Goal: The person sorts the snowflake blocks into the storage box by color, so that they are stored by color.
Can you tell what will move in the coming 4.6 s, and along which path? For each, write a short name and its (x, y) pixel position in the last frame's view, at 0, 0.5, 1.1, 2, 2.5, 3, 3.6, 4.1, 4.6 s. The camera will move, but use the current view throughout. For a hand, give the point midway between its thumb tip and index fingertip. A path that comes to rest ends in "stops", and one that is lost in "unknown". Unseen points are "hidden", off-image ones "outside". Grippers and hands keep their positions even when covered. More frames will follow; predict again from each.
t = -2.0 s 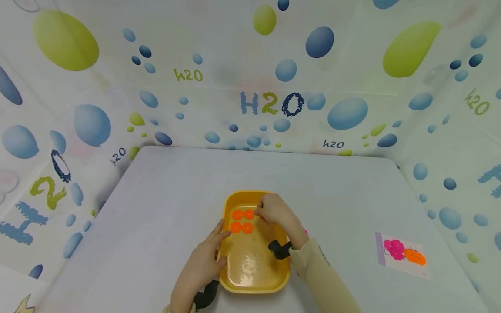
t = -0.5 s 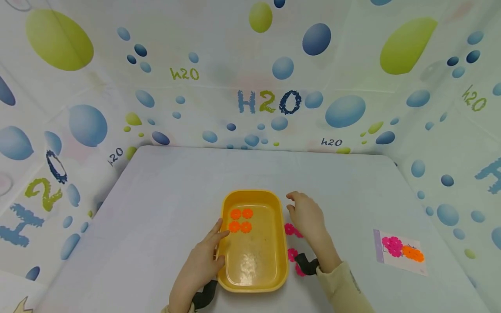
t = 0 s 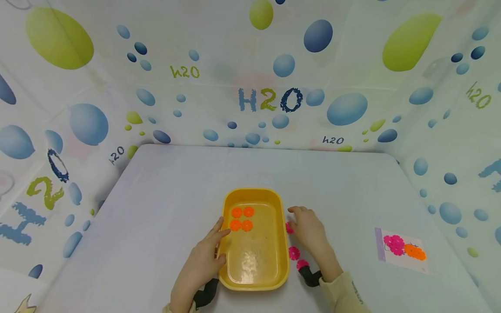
pink snowflake block: (289, 228) (289, 228) (287, 227) (288, 226) (289, 225) (296, 214) (291, 206) (280, 200) (264, 202)
right hand: (283, 218) (278, 225) (279, 225) (281, 228) (282, 228) (287, 213) (282, 201) (271, 192) (255, 194)

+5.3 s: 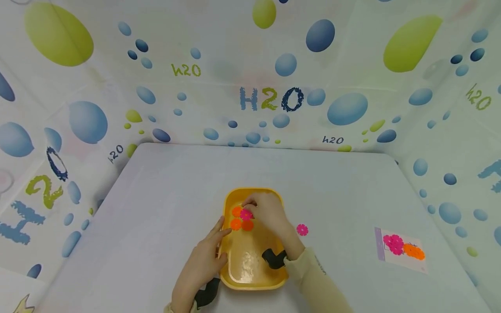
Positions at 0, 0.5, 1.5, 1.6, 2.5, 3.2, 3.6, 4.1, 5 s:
pink snowflake block: (247, 214) (237, 230) (235, 238) stops
right hand: (237, 207) (231, 223) (234, 234) (234, 235) (235, 228) (246, 212) (262, 208) (278, 211) (290, 227)

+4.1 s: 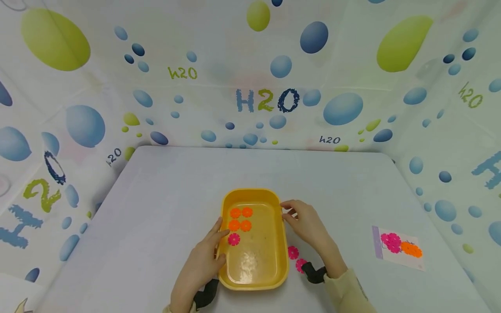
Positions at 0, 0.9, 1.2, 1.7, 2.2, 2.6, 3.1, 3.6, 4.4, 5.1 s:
pink snowflake block: (299, 229) (299, 229) (299, 229) (300, 228) (301, 229) (301, 227) (299, 217) (289, 209) (261, 213) (249, 228)
right hand: (275, 211) (288, 227) (290, 227) (291, 230) (293, 231) (296, 227) (293, 214) (282, 204) (254, 208) (247, 223)

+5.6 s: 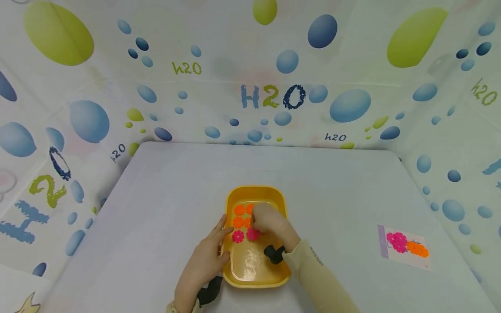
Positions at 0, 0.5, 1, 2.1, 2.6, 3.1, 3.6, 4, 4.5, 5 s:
right hand: (250, 227) (248, 231) (248, 230) (249, 214) (266, 211) (281, 216) (285, 236) (285, 247) (288, 246) (289, 245)

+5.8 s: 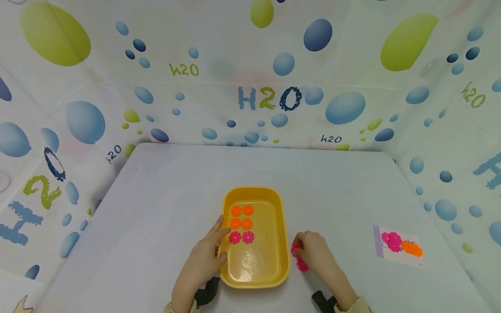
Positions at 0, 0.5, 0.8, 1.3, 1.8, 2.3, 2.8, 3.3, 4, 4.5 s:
pink snowflake block: (297, 249) (300, 247) (303, 237) (302, 228) (291, 220) (276, 218) (260, 224) (244, 235) (236, 248) (235, 250)
right hand: (288, 252) (291, 247) (296, 236) (296, 225) (285, 216) (271, 215) (254, 219) (239, 229) (232, 240) (232, 243)

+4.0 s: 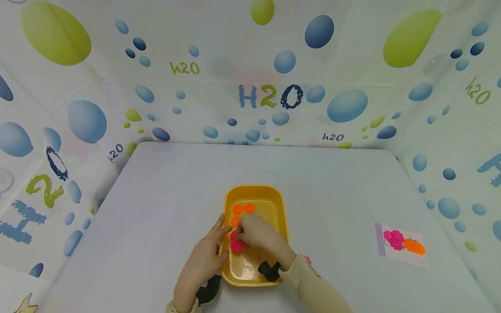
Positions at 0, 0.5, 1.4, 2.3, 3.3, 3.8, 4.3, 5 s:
right hand: (233, 239) (233, 241) (232, 240) (238, 230) (269, 224) (286, 235) (291, 243) (294, 254)

